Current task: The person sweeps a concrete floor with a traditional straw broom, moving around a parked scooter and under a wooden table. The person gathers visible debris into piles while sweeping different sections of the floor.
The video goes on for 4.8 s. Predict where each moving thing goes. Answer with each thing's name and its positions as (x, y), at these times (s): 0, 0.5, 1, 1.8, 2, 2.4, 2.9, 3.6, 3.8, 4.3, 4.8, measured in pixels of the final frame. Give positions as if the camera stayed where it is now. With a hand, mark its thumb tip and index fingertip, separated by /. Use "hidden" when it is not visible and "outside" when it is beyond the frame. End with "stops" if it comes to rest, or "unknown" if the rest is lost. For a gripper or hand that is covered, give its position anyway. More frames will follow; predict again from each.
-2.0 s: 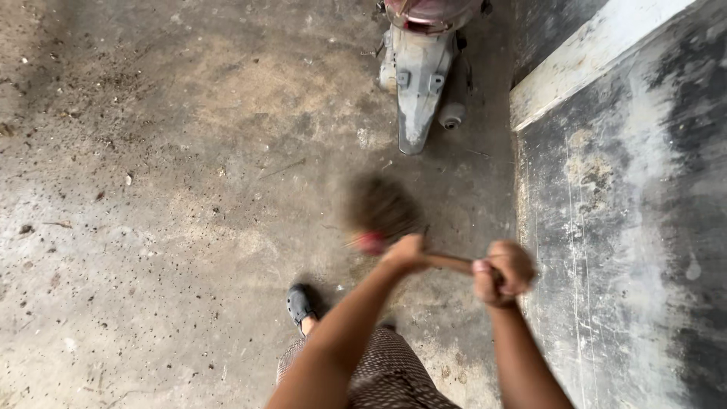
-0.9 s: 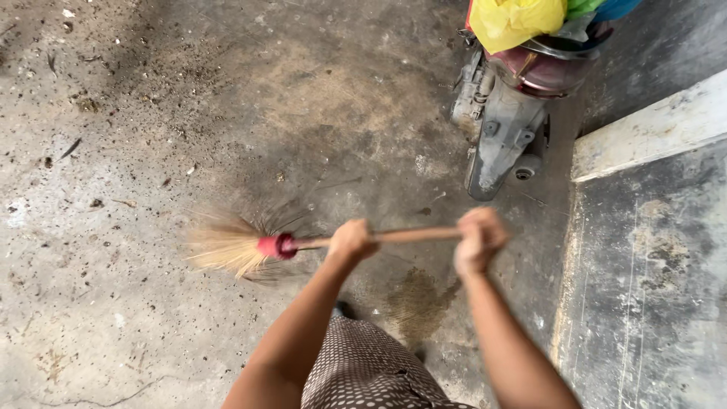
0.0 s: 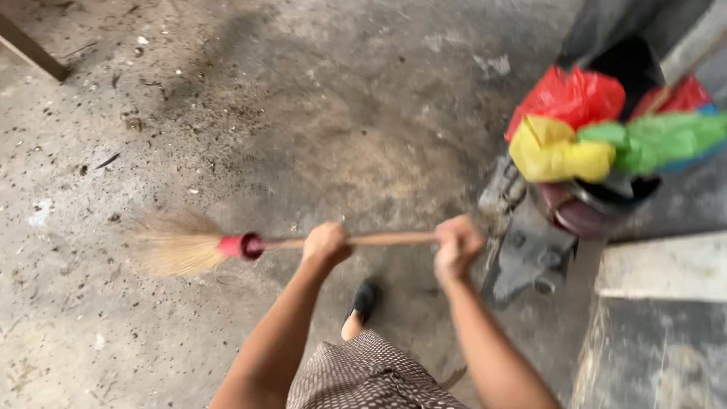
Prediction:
straw broom with wooden handle and red collar: (300, 243) (379, 175) (294, 109) (217, 57) outside (236, 51) outside outside outside outside outside
left hand: (349, 241)/(343, 239) (408, 184)/(400, 181) (347, 120)/(341, 121) (273, 61)/(271, 69) outside/(326, 5) (280, 75)/(278, 77) outside outside outside outside outside
right hand: (450, 228)/(446, 234) (448, 140)/(456, 149) (446, 44)/(446, 53) outside outside outside outside outside outside outside outside

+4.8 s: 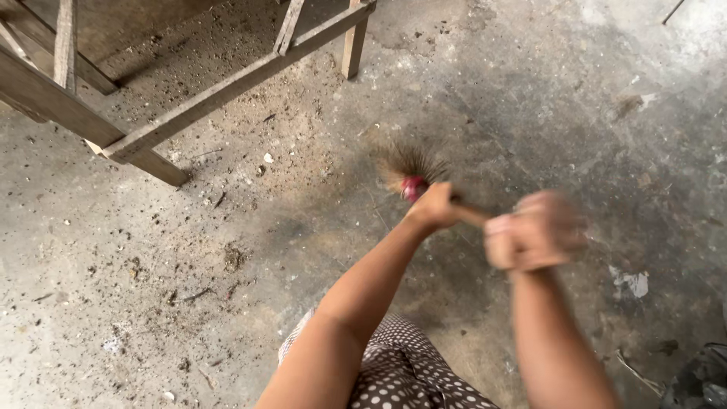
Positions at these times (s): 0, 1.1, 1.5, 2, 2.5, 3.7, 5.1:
straw broom with wooden handle and red collar: (435, 201) (330, 157) (284, 126) (264, 159) (274, 108) outside outside
left hand: (462, 215)/(461, 206) (356, 165)/(353, 161) (326, 133)/(325, 135) (313, 161)/(304, 154) (339, 102)/(329, 108) (431, 4)/(425, 9) (286, 4)/(283, 9)
right hand: (526, 220)/(527, 234) (396, 104)/(404, 112) (406, 54)/(408, 62) (311, 87)/(323, 96) outside outside outside

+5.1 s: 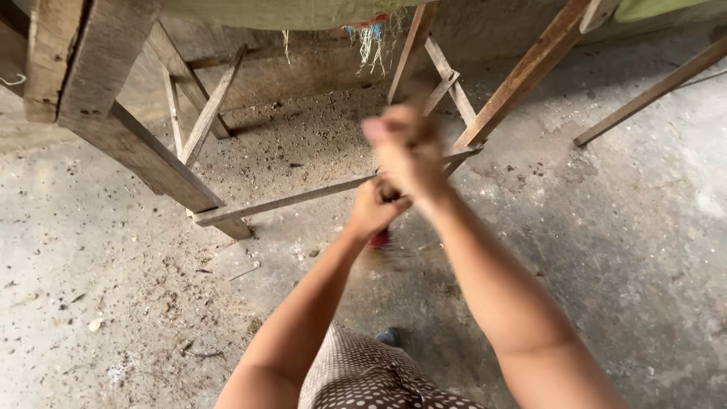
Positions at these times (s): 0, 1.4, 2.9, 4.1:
straw broom with wooden handle and red collar: (384, 210) (249, 206) (386, 103) (446, 64)
left hand: (409, 200)/(404, 196) (155, 232)/(170, 239) (402, 119)/(400, 122) (461, 96)/(462, 97)
right hand: (380, 125)/(380, 148) (304, 195)/(283, 177) (404, 85)/(408, 94) (529, 56)/(519, 64)

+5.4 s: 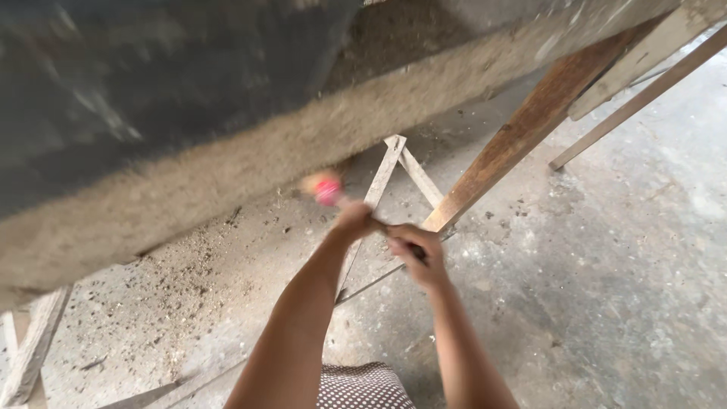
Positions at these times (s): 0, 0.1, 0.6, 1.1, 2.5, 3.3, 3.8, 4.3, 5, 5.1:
straw broom with wooden handle and red collar: (350, 208) (325, 230) (330, 222) (232, 275) (161, 338) (122, 353) (271, 263) (278, 258) (220, 314) (222, 304)
left hand: (382, 228)/(372, 224) (364, 232)/(361, 232) (369, 239)/(355, 235) (294, 260)/(292, 263) (246, 305)/(244, 309) (220, 312)/(223, 316) (289, 271)/(292, 270) (321, 266)/(314, 277) (315, 296)/(313, 294) (307, 302)/(305, 298)
right hand: (404, 242)/(401, 238) (408, 233)/(400, 236) (369, 267)/(365, 266) (389, 275)/(381, 293) (288, 289)/(282, 300) (249, 290)/(246, 312) (161, 323)/(167, 325) outside outside outside

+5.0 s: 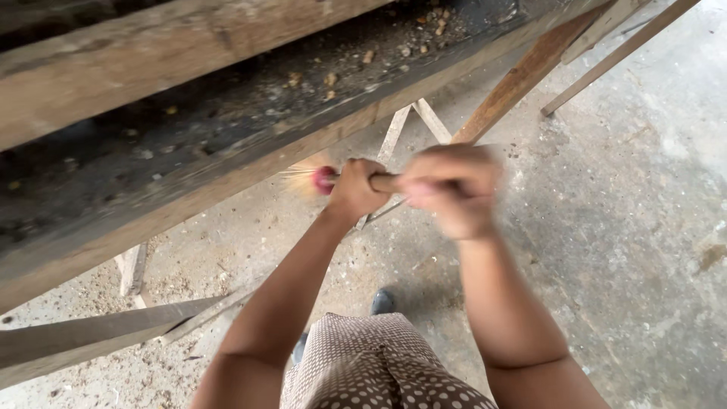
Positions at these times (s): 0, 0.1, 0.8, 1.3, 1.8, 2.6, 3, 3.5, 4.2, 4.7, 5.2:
straw broom with wooden handle and red collar: (350, 181) (339, 182) (297, 214) (225, 271) (372, 323) outside (525, 349) (460, 280) (385, 355) outside outside
left hand: (385, 186)/(381, 187) (376, 194)/(372, 193) (352, 209)/(354, 208) (288, 238)/(286, 242) (424, 295)/(418, 291) outside (541, 322)/(533, 315) (495, 275)/(492, 270) (427, 326)/(422, 322) (373, 379)/(366, 380) outside
right hand: (408, 184)/(412, 201) (347, 207)/(358, 214) (396, 214)/(394, 230) (332, 249)/(342, 269) outside/(704, 355) (702, 399)/outside outside (672, 302)/(650, 314) (532, 355)/(530, 364) outside outside

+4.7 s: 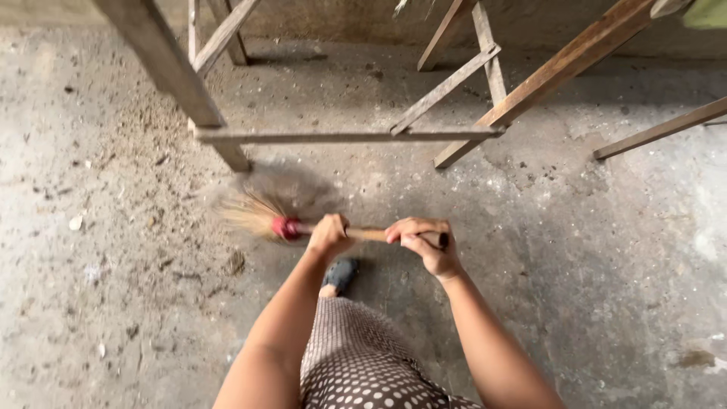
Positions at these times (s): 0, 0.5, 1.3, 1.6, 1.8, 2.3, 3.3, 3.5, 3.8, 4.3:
straw broom with wooden handle and red collar: (316, 231) (413, 308) outside outside outside outside outside outside outside outside
left hand: (356, 227)/(349, 226) (452, 295)/(453, 287) (236, 338)/(233, 331) (174, 382)/(175, 348) (113, 352)/(112, 345) (127, 360)/(109, 364) (38, 349)/(33, 348) outside outside outside
right hand: (409, 231)/(405, 242) (538, 398)/outside outside outside outside outside outside outside outside outside

